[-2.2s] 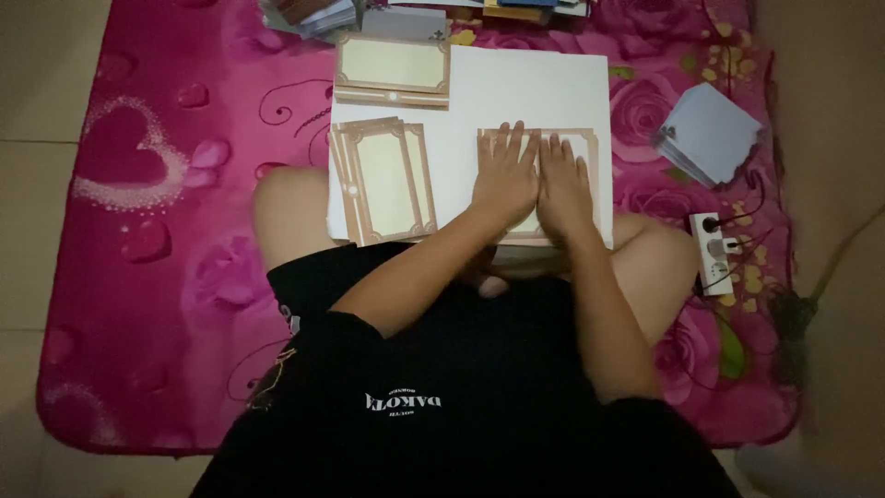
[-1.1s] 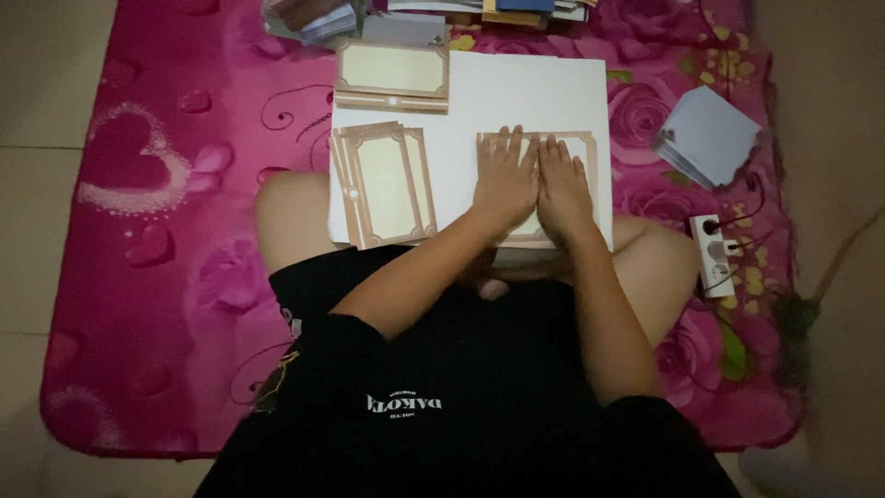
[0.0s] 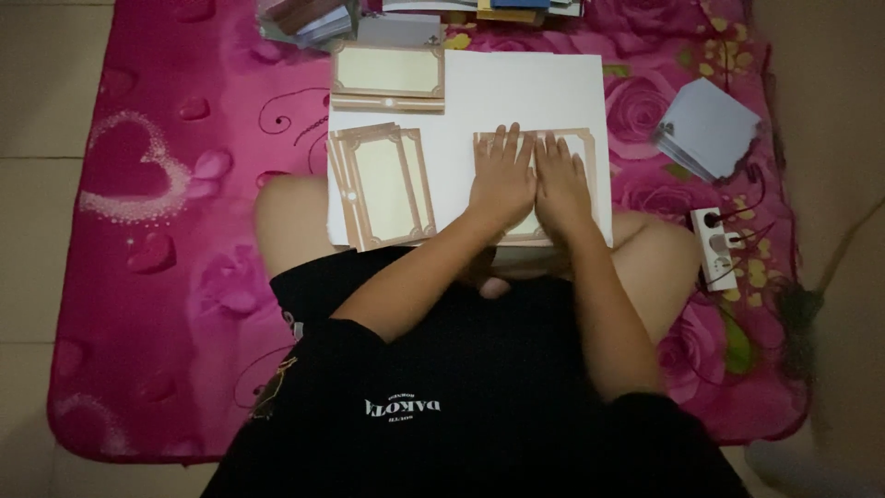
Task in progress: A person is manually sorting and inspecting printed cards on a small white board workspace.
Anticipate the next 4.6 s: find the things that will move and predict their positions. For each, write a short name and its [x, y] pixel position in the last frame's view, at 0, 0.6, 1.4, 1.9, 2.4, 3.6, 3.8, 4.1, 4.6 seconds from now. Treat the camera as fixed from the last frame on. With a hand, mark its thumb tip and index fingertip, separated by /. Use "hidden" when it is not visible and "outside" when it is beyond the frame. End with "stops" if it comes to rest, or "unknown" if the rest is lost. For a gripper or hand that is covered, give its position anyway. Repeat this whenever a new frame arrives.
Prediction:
right hand: [539, 175]/[537, 140] [540, 173]/[538, 139] [543, 210]/[543, 177] [541, 197]/[532, 166] [541, 181]/[538, 146] [542, 185]/[544, 152] [544, 213]/[544, 179] [542, 173]/[540, 138] [540, 192]/[541, 158]

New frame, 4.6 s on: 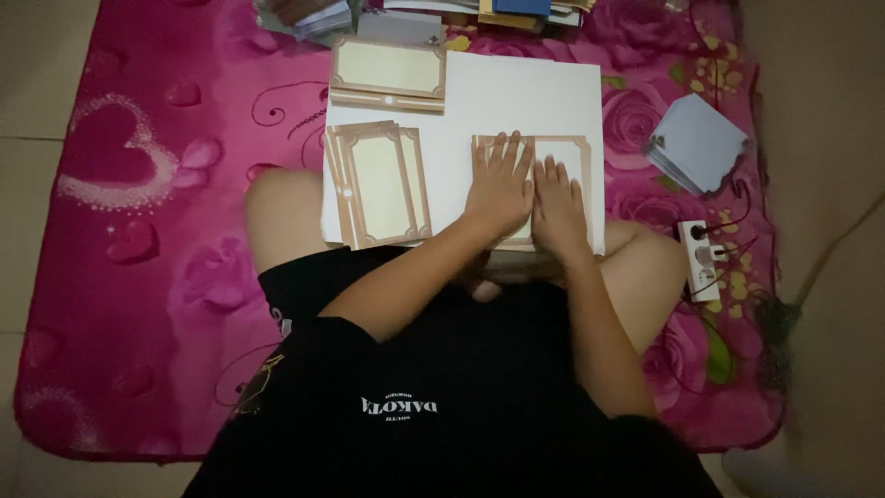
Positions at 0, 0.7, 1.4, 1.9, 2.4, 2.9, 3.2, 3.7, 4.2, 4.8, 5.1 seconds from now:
right hand: [536, 195]/[538, 162] [539, 180]/[538, 149] [536, 186]/[537, 151] [538, 181]/[535, 148] [539, 195]/[538, 161] [541, 209]/[538, 175] [538, 181]/[535, 148] [537, 181]/[534, 148] [541, 195]/[537, 160] [539, 193]/[537, 158] [542, 215]/[533, 180]

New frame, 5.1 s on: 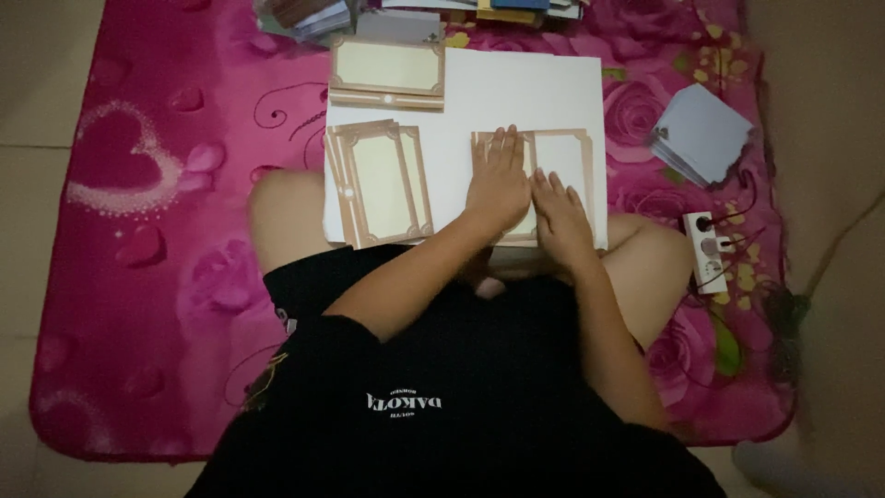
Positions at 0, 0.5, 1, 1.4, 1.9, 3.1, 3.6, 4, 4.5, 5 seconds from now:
brown-bordered cream card: [503, 187] [505, 185] [509, 189] [497, 201] [393, 189] [475, 177] [584, 139] [485, 161] [443, 169] [384, 192]
brown-bordered cream card: [378, 185] [378, 185] [378, 185] [378, 185] hidden [460, 176] [428, 162] [437, 174] hidden hidden
left hand: [523, 176]/[522, 138] [533, 179]/[534, 145] [545, 216]/[547, 186] [501, 266]/[535, 229] [419, 227]/[443, 203] [445, 198]/[440, 199] [397, 182]/[398, 180] [419, 194]/[422, 184] [416, 192]/[402, 171] [376, 208]/[379, 174]
right hand: [540, 209]/[530, 175] [540, 191]/[538, 156] [550, 192]/[551, 159] [562, 198]/[550, 161] [560, 195]/[551, 163] [503, 202]/[495, 201] [571, 185]/[575, 182] [499, 191]/[497, 196] [481, 203]/[487, 172] [546, 205]/[595, 180]

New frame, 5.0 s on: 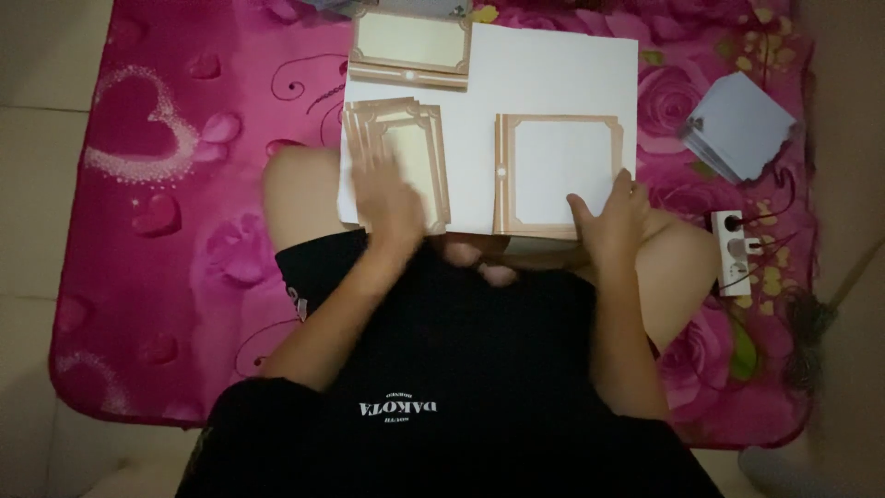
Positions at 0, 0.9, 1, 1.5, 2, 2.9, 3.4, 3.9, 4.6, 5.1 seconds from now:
brown-bordered card with white inside: [559, 176] [563, 174] [562, 176] [562, 171] [539, 172] [522, 174] stops
left hand: [391, 190]/[396, 155] [571, 170]/[567, 152] [570, 169]/[567, 151] [564, 162]/[566, 151] [546, 166]/[538, 130] [540, 164]/[551, 128] stops
right hand: [568, 197]/[622, 173] [575, 200]/[572, 181] [576, 199]/[573, 180] [600, 194]/[594, 176] [554, 196]/[569, 164] [561, 171]/[557, 135] [565, 157]/[564, 123] [558, 183]/[562, 144] [563, 163]/[557, 126] [559, 184]/[559, 148]

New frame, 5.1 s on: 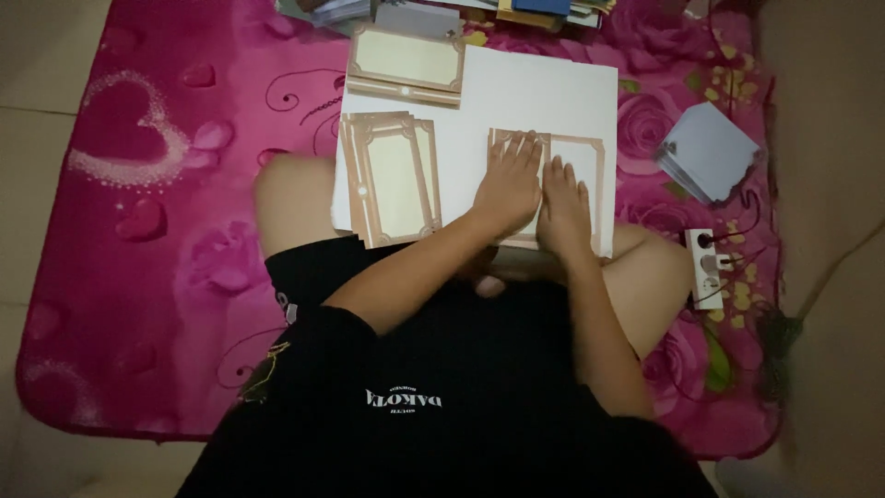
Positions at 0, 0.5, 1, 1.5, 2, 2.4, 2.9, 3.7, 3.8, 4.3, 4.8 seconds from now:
right hand: [549, 197]/[548, 164] [549, 210]/[550, 177] [549, 189]/[545, 154] [548, 216]/[541, 177] [548, 184]/[548, 146] [548, 201]/[549, 165] [550, 226]/[544, 191] [549, 224]/[552, 185] [547, 205]/[551, 171] [548, 214]/[550, 178] [549, 212]/[543, 178]

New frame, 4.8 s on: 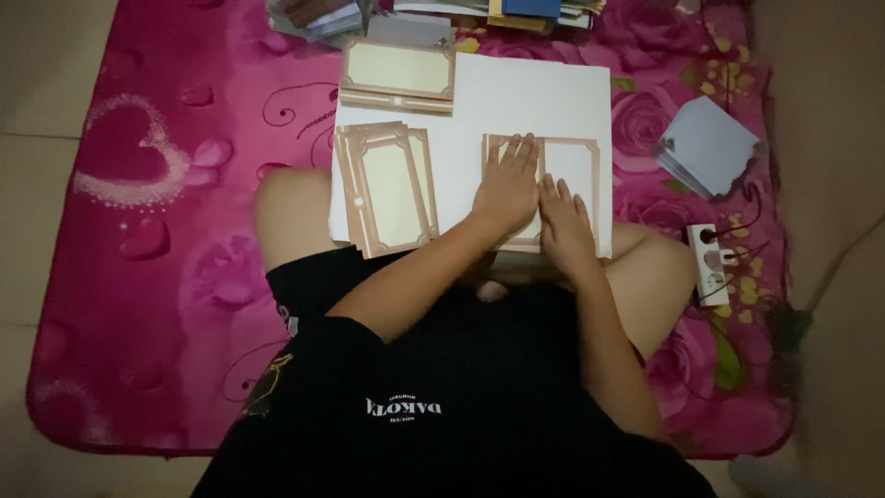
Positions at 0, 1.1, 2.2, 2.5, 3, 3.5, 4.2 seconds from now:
right hand: [546, 216]/[540, 182] [548, 183]/[545, 144] [547, 199]/[548, 163] [547, 202]/[545, 167] [543, 177]/[545, 144] [545, 187]/[547, 152] [535, 174]/[544, 147]

